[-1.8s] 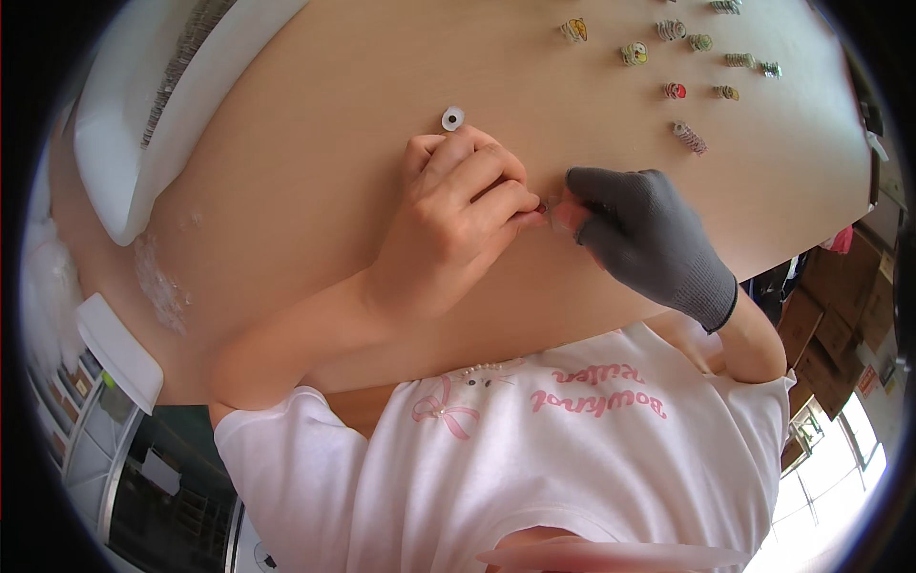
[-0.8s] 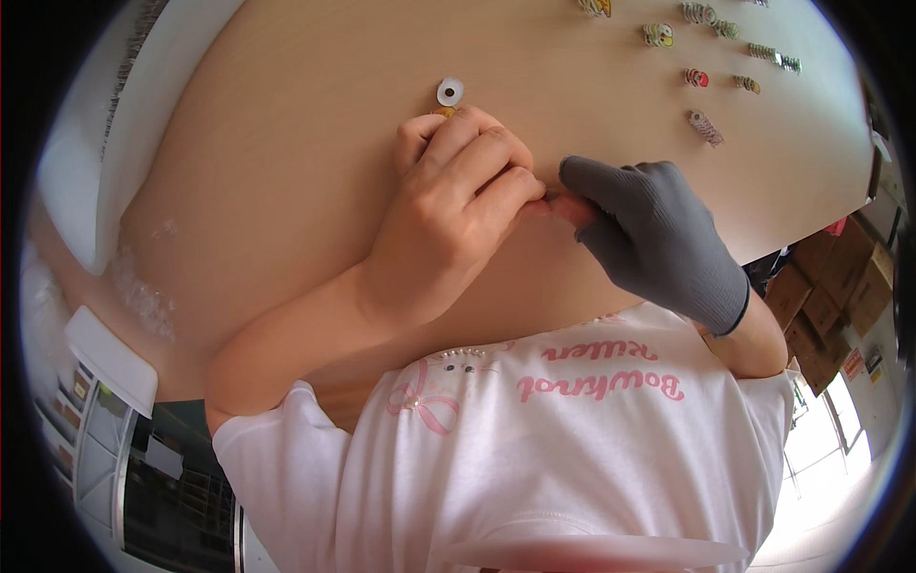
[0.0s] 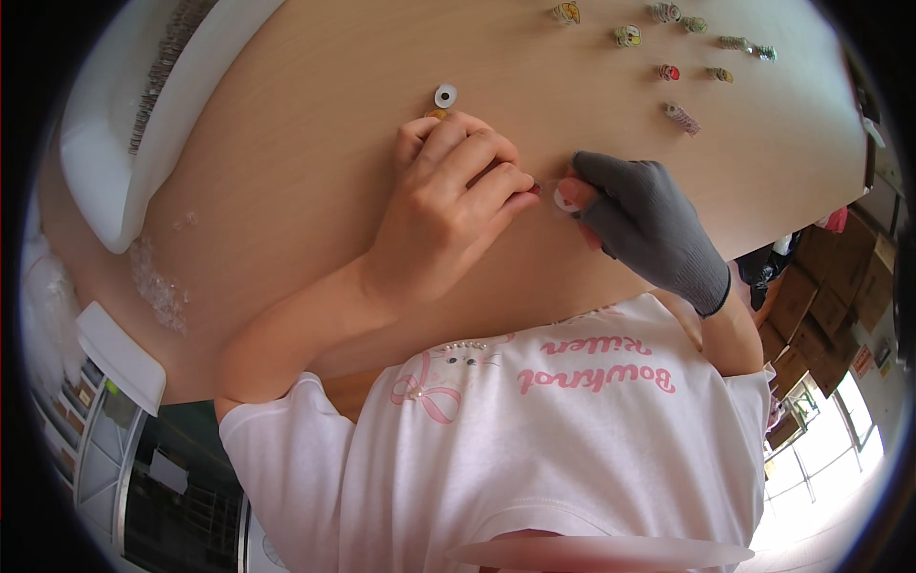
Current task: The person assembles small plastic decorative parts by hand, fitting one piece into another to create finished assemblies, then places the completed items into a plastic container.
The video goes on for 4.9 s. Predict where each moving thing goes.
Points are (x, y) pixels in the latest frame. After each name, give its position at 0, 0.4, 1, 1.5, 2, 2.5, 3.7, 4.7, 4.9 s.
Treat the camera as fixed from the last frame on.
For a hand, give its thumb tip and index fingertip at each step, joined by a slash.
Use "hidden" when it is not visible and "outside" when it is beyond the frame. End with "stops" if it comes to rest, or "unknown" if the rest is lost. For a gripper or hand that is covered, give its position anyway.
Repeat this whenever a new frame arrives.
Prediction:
red decorative disc: (537, 188) (530, 191) (533, 188) (530, 190) (529, 190) (561, 143) stops
orange decorative disc: (439, 113) (439, 113) (439, 113) (439, 113) (439, 113) (439, 113) (504, 189) stops
small roll of clear adhesive tape: (567, 198) (561, 207) (555, 206) (553, 209) (544, 196) (582, 187) (537, 193) stops
left hand: (518, 201)/(518, 187) (516, 207)/(517, 193) (515, 202)/(516, 188) (509, 202)/(509, 188) (505, 197)/(508, 185) (505, 195)/(516, 167) (484, 205)/(492, 182) stops
right hand: (568, 190)/(583, 206) (562, 199)/(574, 213) (551, 197)/(564, 208) (553, 201)/(566, 210) (541, 188)/(560, 202) (575, 195)/(578, 199) (533, 190)/(551, 185) stops

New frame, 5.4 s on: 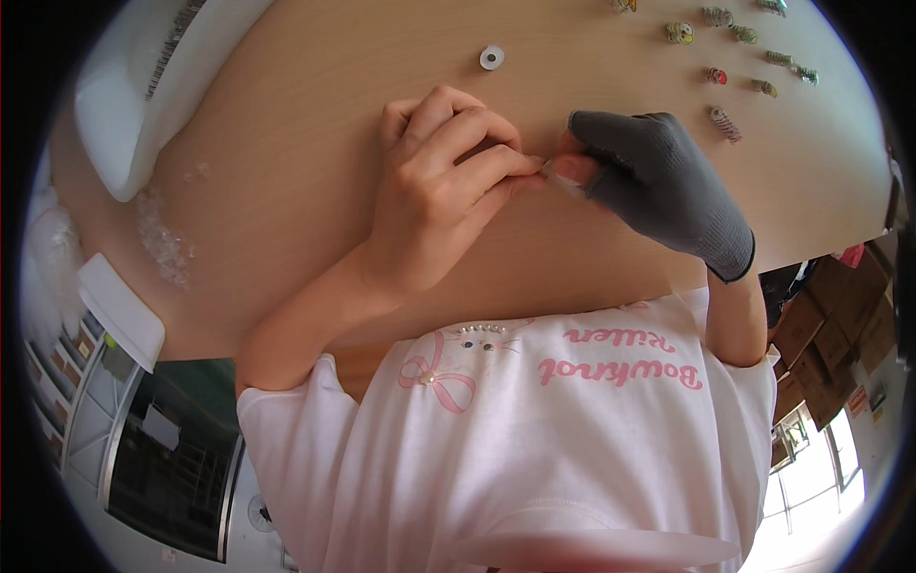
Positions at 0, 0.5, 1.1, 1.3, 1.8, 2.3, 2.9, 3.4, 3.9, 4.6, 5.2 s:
orange decorative disc: (544, 168) (541, 168) (548, 170) (538, 170) (577, 126) (584, 135) stops
orange decorative disc: hidden hidden hidden hidden hidden hidden (460, 155) (485, 145) (493, 153) (500, 161) (495, 146)
small roll of clear adhesive tape: (565, 175) (562, 177) (575, 175) (557, 214) (566, 156) (565, 154) (590, 186) (541, 150) (533, 158) (531, 170) (528, 151)
left hand: (522, 183)/(519, 172) (515, 181)/(519, 168) (513, 175)/(514, 165) (508, 152)/(509, 131) (471, 63)/(468, 54) (464, 149)/(490, 126) (447, 164)/(458, 123) (475, 160)/(483, 131) (474, 160)/(483, 147) (473, 173)/(482, 157) (468, 151)/(474, 142)
right hand: (569, 176)/(582, 163) (569, 173)/(576, 158) (573, 176)/(582, 155) (558, 213)/(573, 199) (574, 155)/(585, 138) (570, 157)/(581, 143) (580, 189)/(595, 178) (539, 156)/(550, 152) (531, 148)/(550, 158) (528, 156)/(558, 162) (521, 145)/(543, 145)

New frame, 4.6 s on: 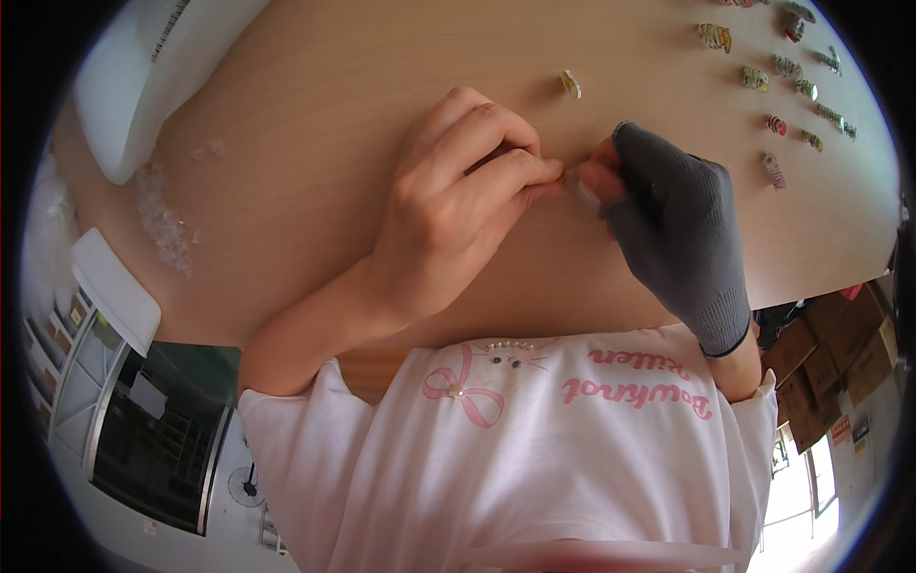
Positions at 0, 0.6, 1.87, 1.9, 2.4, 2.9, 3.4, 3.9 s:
orange decorative disc: (563, 175) (559, 158) (561, 159) (559, 160) (598, 143) (640, 126) stops
white-backed yellow-green disc: (571, 85) (571, 85) (571, 85) (571, 85) (551, 60) (549, 150) (556, 161) (559, 175)
small roll of clear adhesive tape: (590, 188) (588, 167) (615, 192) (614, 201) (554, 213) (640, 198) (589, 182) (593, 190)
left hand: (526, 180)/(544, 168) (523, 156)/(535, 149) (535, 163)/(550, 148) (536, 164)/(553, 147) (536, 58)/(568, 37) (524, 153)/(566, 121) (533, 174)/(546, 159) (532, 186)/(543, 170)
right hand: (589, 173)/(616, 184) (585, 161)/(602, 162) (610, 189)/(625, 177) (613, 196)/(628, 186) (563, 203)/(574, 181) (649, 189)/(643, 183) (594, 185)/(606, 183) (594, 188)/(605, 191)

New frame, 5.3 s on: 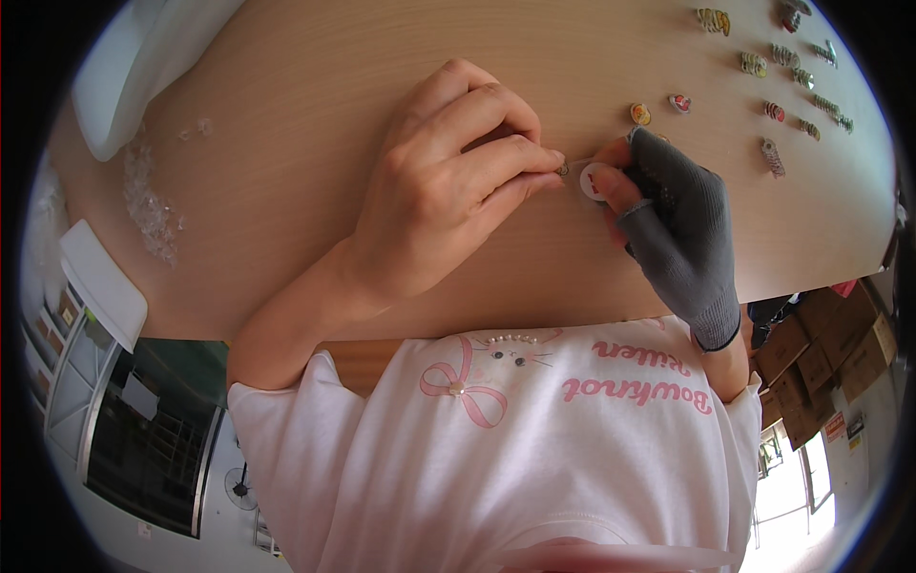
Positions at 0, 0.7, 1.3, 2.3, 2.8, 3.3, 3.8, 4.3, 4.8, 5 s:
white-backed yellow-green disc: (563, 169) (558, 158) (557, 155) (541, 140) (543, 136) (552, 145) (558, 152) (540, 142) (581, 131) (596, 130)
small roll of clear adhesive tape: (595, 180) (575, 170) (578, 166) (635, 184) (626, 186) (590, 158) (589, 165) (607, 156) hidden hidden
left hand: (533, 178)/(547, 157) (520, 165)/(540, 147) (526, 161)/(540, 145) (529, 155)/(545, 135) (537, 140)/(557, 109) (526, 152)/(551, 136) (522, 157)/(556, 140) (510, 147)/(539, 130) (563, 159)/(606, 120) (592, 154)/(618, 120)
right hand: (596, 178)/(602, 184) (591, 163)/(601, 165) (591, 163)/(604, 155) (642, 194)/(643, 182) (629, 189)/(639, 167) (597, 153)/(597, 152) (596, 158)/(595, 149) (600, 165)/(598, 152) (611, 186)/(651, 140) (621, 185)/(648, 171)

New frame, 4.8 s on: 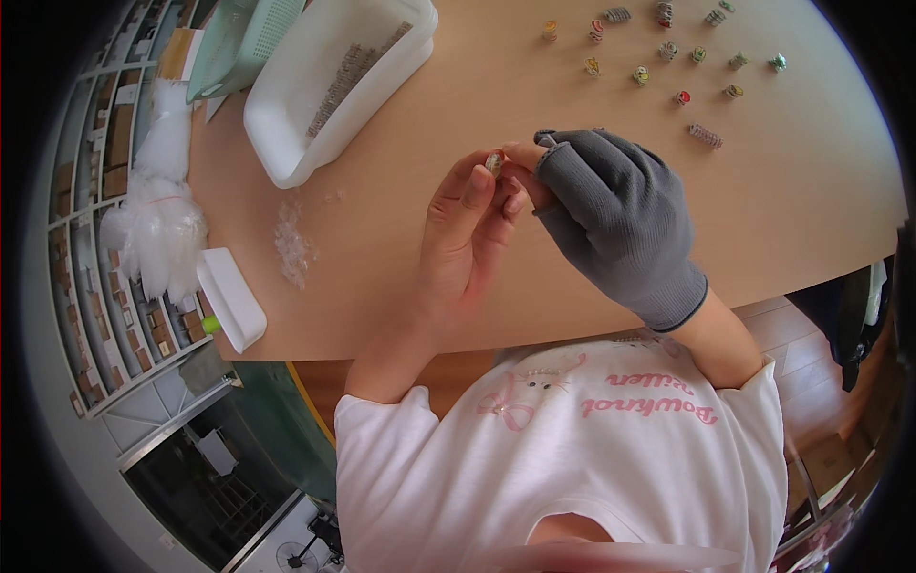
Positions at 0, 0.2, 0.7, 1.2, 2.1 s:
white-backed yellow-green disc: (494, 163) (512, 164) (556, 179) (567, 165) (577, 181)
left hand: (477, 173)/(510, 156) (500, 171)/(526, 155) (537, 191)/(549, 158) (552, 177)/(568, 146) (568, 194)/(577, 153)
right hand: (534, 191)/(519, 151) (548, 192)/(550, 174) (568, 205)/(577, 196) (590, 194)/(603, 191) (595, 202)/(611, 193)

